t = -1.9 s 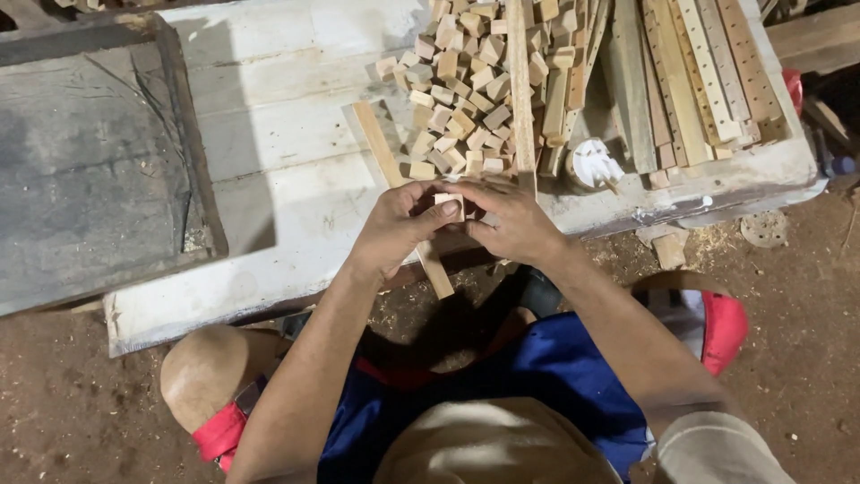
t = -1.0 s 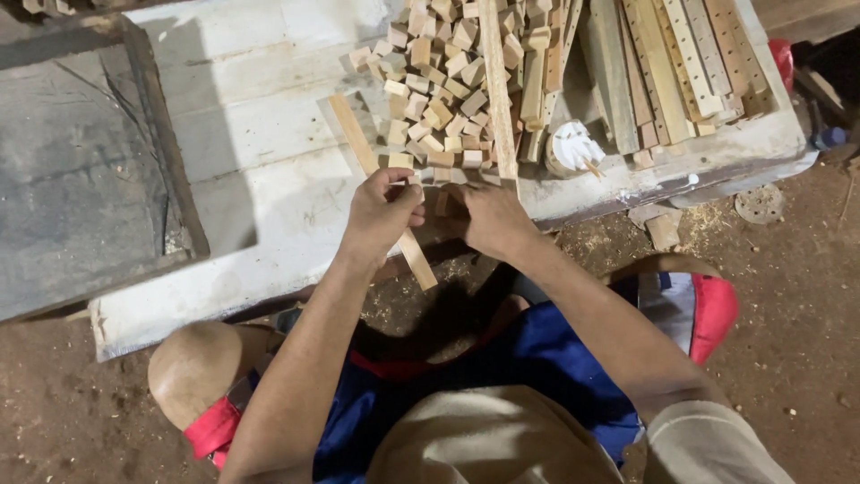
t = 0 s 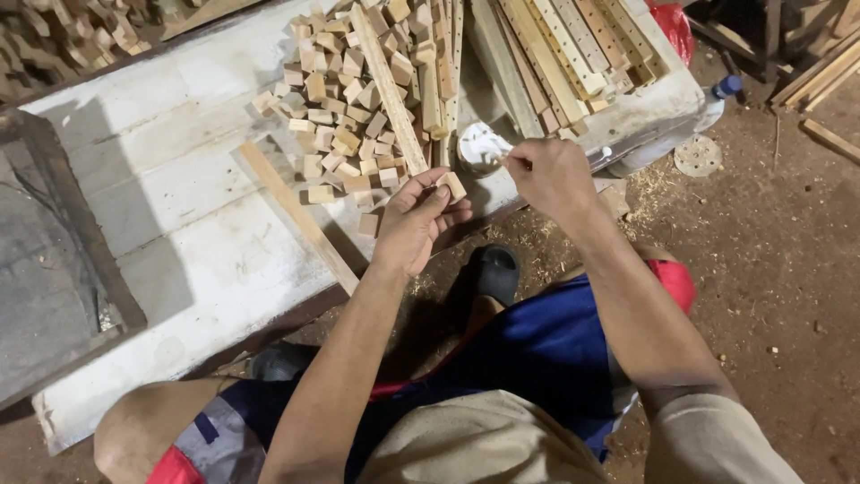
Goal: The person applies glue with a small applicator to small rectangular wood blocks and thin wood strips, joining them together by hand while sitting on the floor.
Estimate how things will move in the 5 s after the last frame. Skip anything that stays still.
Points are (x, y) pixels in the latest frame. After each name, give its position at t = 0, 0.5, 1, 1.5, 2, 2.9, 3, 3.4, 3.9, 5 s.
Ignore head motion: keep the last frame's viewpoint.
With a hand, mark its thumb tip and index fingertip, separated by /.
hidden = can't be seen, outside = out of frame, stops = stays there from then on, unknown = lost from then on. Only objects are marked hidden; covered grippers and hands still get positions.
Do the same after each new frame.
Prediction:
small wood block: (450, 187) (447, 184) (454, 174) (449, 168) (428, 194) (387, 221) (382, 225) (363, 224) (277, 268) (285, 270)
small glue applicator stick: (503, 156) (493, 156) (503, 159) (467, 173) (446, 202) (409, 236) (414, 218) (420, 206) (342, 249) (436, 168)
left hand: (444, 190)/(445, 170) (452, 188)/(443, 171) (453, 182)/(436, 168) (451, 177)/(435, 165) (427, 205)/(409, 196) (387, 232)/(368, 227) (385, 235)/(369, 231) (370, 238)/(360, 229) (284, 280)/(268, 283) (380, 184)/(371, 159)
right hand: (513, 169)/(514, 174) (505, 163)/(502, 168) (516, 148)/(517, 165) (484, 177)/(482, 179) (458, 207)/(456, 201) (419, 240)/(419, 236) (422, 229)/(425, 227) (428, 217)/(430, 216) (347, 257)/(351, 258) (442, 180)/(442, 184)

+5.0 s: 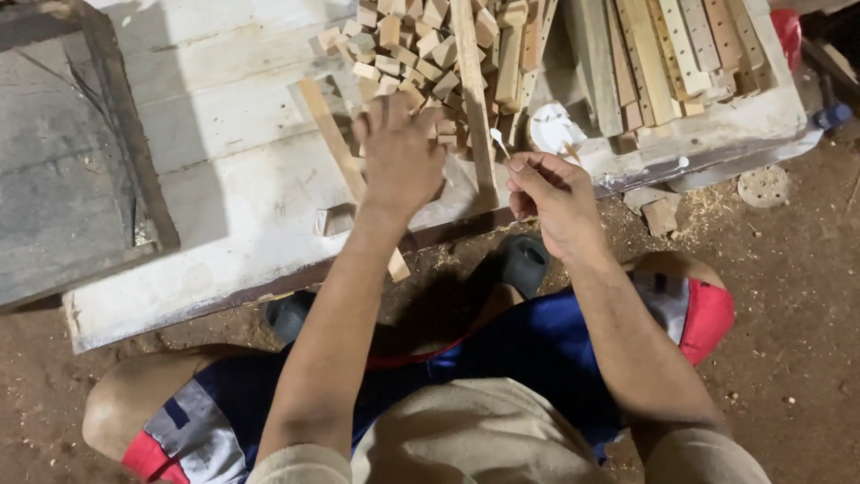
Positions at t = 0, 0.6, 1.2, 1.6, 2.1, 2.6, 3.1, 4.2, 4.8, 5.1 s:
small wood block: hidden (420, 192) (416, 222) (418, 227) (417, 227) (418, 226) (495, 183) (438, 178) (424, 170) (436, 156)
thin wood strip: (352, 179) (352, 179) (352, 179) (352, 179) (352, 179) (352, 179) (352, 179) (352, 179) (356, 183) (317, 177)
small glue applicator stick: (504, 148) (461, 193) (443, 224) (444, 229) (444, 227) (445, 225) (570, 151) stops
left hand: (440, 153)/(437, 125) (424, 202)/(421, 167) (422, 249)/(414, 203) (426, 254)/(420, 206) (425, 252)/(421, 206) (424, 251)/(419, 205) (500, 202)/(489, 164) (387, 205)/(361, 193) (366, 193)/(358, 191) (353, 196)/(314, 178)
right hand: (511, 162)/(508, 166) (473, 200)/(470, 208) (456, 237)/(453, 228) (453, 234)/(448, 226) (452, 233)/(451, 225) (454, 236)/(452, 226) (565, 158)/(567, 151) (451, 179)/(452, 199) (439, 170)/(435, 186) (448, 161)/(443, 176)

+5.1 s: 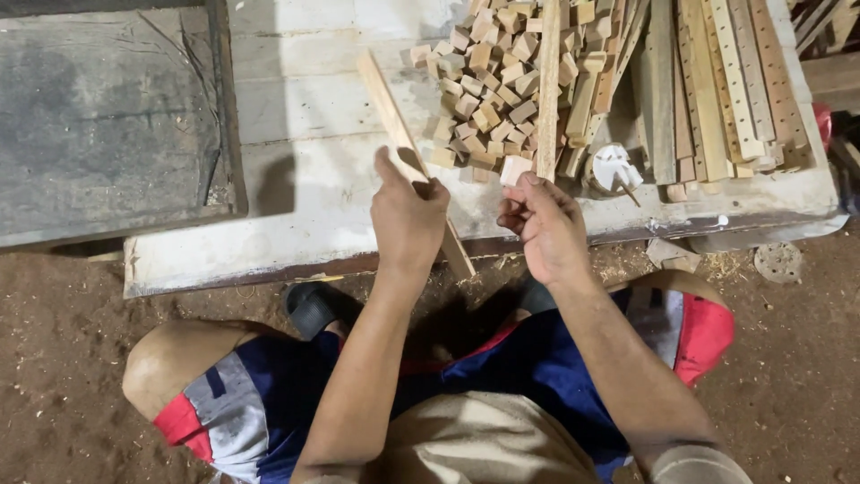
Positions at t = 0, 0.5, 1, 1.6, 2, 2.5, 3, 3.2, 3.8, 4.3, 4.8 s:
small wood block: (516, 171) (508, 179) (526, 241) (474, 246) (463, 251) (465, 252) (460, 247) (438, 219) (433, 176) (450, 176) (437, 184)
thin wood strip: (415, 168) (401, 169) (484, 263) (473, 263) (468, 266) (470, 267) (467, 264) (449, 237) (441, 193) (458, 209) (448, 203)
left hand: (438, 193)/(402, 171) (474, 209)/(460, 196) (491, 257)/(487, 232) (470, 263)/(474, 229) (468, 262)/(471, 234) (478, 267)/(469, 229) (473, 263)/(466, 234) (453, 233)/(446, 200) (440, 192)/(438, 153) (460, 191)/(446, 143) (439, 196)/(440, 160)
right hand: (528, 177)/(519, 190) (508, 196)/(520, 187) (535, 245)/(536, 244) (485, 263)/(500, 251) (472, 266)/(490, 253) (467, 257)/(478, 259) (462, 252)/(472, 253) (445, 225)/(452, 222) (441, 191)/(447, 184) (451, 195)/(462, 188) (438, 202)/(448, 194)

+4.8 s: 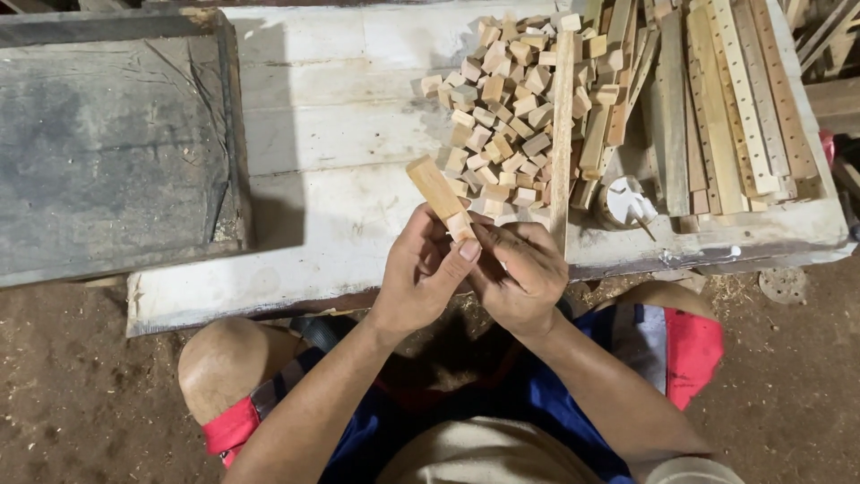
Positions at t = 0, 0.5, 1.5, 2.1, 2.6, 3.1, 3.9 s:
small wood block: (460, 227) (457, 224) (457, 224) (449, 220) (468, 223) (463, 225) (339, 235)
thin wood strip: (472, 247) (469, 246) (471, 247) (474, 256) (483, 265) (483, 267) (405, 219)
left hand: (463, 241)/(462, 202) (464, 236)/(463, 198) (467, 234)/(464, 200) (465, 228)/(465, 196) (450, 223)/(461, 193) (463, 231)/(470, 205) (323, 234)/(330, 233)
right hand: (460, 245)/(471, 237) (460, 240)/(469, 234) (462, 242)/(471, 230) (457, 243)/(479, 202) (467, 243)/(465, 243) (468, 250)/(468, 246) (459, 217)/(443, 234)

